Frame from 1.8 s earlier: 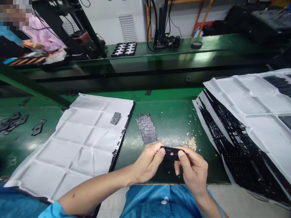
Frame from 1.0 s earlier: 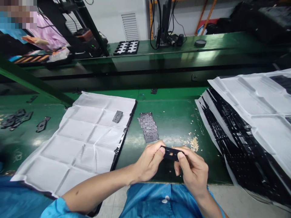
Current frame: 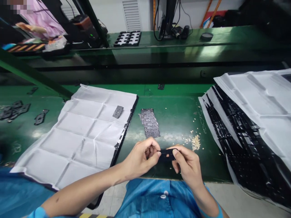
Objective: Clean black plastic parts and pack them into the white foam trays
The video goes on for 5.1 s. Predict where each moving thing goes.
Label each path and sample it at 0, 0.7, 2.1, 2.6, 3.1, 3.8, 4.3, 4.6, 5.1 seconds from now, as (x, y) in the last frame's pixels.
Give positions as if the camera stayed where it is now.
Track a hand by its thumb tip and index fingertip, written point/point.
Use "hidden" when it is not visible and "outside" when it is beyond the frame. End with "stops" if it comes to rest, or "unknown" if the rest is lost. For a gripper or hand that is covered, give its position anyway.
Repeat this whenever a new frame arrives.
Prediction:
black plastic plate with cutouts: (167, 155) (147, 133) hidden hidden hidden hidden hidden hidden hidden
black plastic plate with cutouts: (118, 111) (118, 111) (172, 147) (176, 152) (177, 153) (177, 152) (175, 150) stops
left hand: (161, 152)/(158, 153) (148, 133)/(145, 132) (169, 149)/(166, 144) (170, 153)/(167, 158) (171, 153)/(167, 160) (170, 152)/(167, 159) (167, 146)/(166, 156) (164, 143)/(162, 153) (163, 143)/(164, 151)
right hand: (174, 148)/(167, 153) (173, 148)/(165, 144) (176, 153)/(175, 143) (185, 149)/(178, 152) (185, 150)/(179, 155) (184, 149)/(178, 154) (181, 151)/(175, 150) (179, 154)/(171, 150) (179, 152)/(172, 150)

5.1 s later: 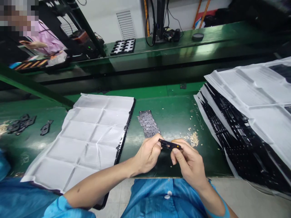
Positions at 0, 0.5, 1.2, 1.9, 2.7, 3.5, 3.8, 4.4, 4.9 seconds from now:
black plastic plate with cutouts: (170, 145) (185, 138) (173, 139) (177, 148) (177, 152) (172, 153) (172, 153) (166, 153) (157, 146)
left hand: (160, 141)/(161, 149) (170, 145)/(176, 149) (169, 140)/(167, 149) (173, 151)/(170, 159) (173, 155)/(173, 163) (166, 149)/(165, 160) (164, 147)/(163, 158) (161, 149)/(157, 159) (151, 144)/(150, 147)
right hand: (175, 148)/(168, 147) (189, 139)/(185, 141) (195, 144)/(188, 143) (186, 146)/(181, 143) (187, 149)/(181, 150) (182, 149)/(177, 151) (180, 153)/(175, 151) (174, 149)/(169, 148) (166, 148)/(164, 142)

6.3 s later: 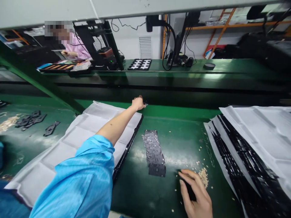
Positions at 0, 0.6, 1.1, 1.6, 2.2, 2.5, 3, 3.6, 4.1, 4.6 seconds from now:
black plastic plate with cutouts: (144, 104) (203, 216) outside outside (209, 216) outside outside outside (209, 211) (240, 211)
left hand: (147, 103)/(144, 100) (188, 193)/(184, 201) (189, 204)/(177, 209) (191, 200)/(180, 205) (191, 194)/(180, 199) (191, 193)/(190, 202) (184, 188)/(181, 203) (180, 186)/(177, 198) (183, 192)/(190, 194) (205, 200)/(206, 184)
right hand: (184, 183)/(179, 177) (196, 188)/(189, 175) (204, 202)/(187, 196) (206, 206)/(191, 196) (204, 197)/(191, 192) (205, 195)/(194, 187) (202, 202)/(191, 193) (198, 204)/(187, 192) (207, 197)/(197, 189) (225, 196)/(216, 190)

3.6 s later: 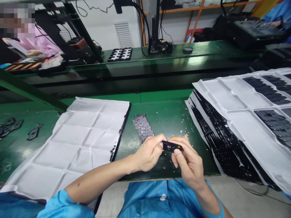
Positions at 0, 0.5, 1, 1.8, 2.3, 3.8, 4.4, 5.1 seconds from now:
black plastic plate with cutouts: (172, 147) (175, 144) (188, 138) (181, 141) (179, 147) (170, 151) (166, 153) (149, 151)
left hand: (163, 142)/(162, 151) (167, 147)/(171, 147) (183, 148)/(184, 139) (180, 142)/(178, 150) (176, 148)/(173, 161) (163, 145)/(166, 155) (161, 150)/(161, 160) (145, 152)/(145, 154)
right hand: (177, 150)/(168, 144) (183, 145)/(176, 142) (194, 141)/(189, 139) (191, 142)/(186, 136) (190, 143)/(186, 146) (178, 149)/(175, 150) (173, 148)/(171, 147) (156, 151)/(154, 147)

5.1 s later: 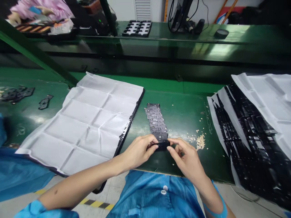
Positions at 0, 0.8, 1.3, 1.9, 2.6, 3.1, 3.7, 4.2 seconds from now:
stack of black plastic plates: (156, 121) (153, 127) (162, 126) hidden hidden outside outside outside
left hand: (156, 145)/(157, 148) (157, 133)/(153, 118) (163, 132)/(155, 122) unknown
right hand: (169, 147)/(167, 142) (156, 135)/(155, 120) (160, 134)/(162, 127) unknown

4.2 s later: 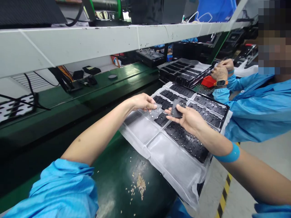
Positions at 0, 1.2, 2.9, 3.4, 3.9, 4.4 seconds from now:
stack of black plastic plates: (178, 108) (174, 113) (166, 106) (175, 111) (186, 117) (201, 126)
flat black plastic plate: hidden hidden hidden (122, 171) (126, 147) (159, 117)
left hand: (160, 109)/(155, 108) (153, 109)/(145, 107) (157, 112)/(150, 114) (117, 169)/(122, 168) (125, 150)/(125, 146) (160, 117)/(156, 116)
right hand: (174, 105)/(176, 107) (166, 110)/(170, 110) (161, 110)/(168, 108) unknown

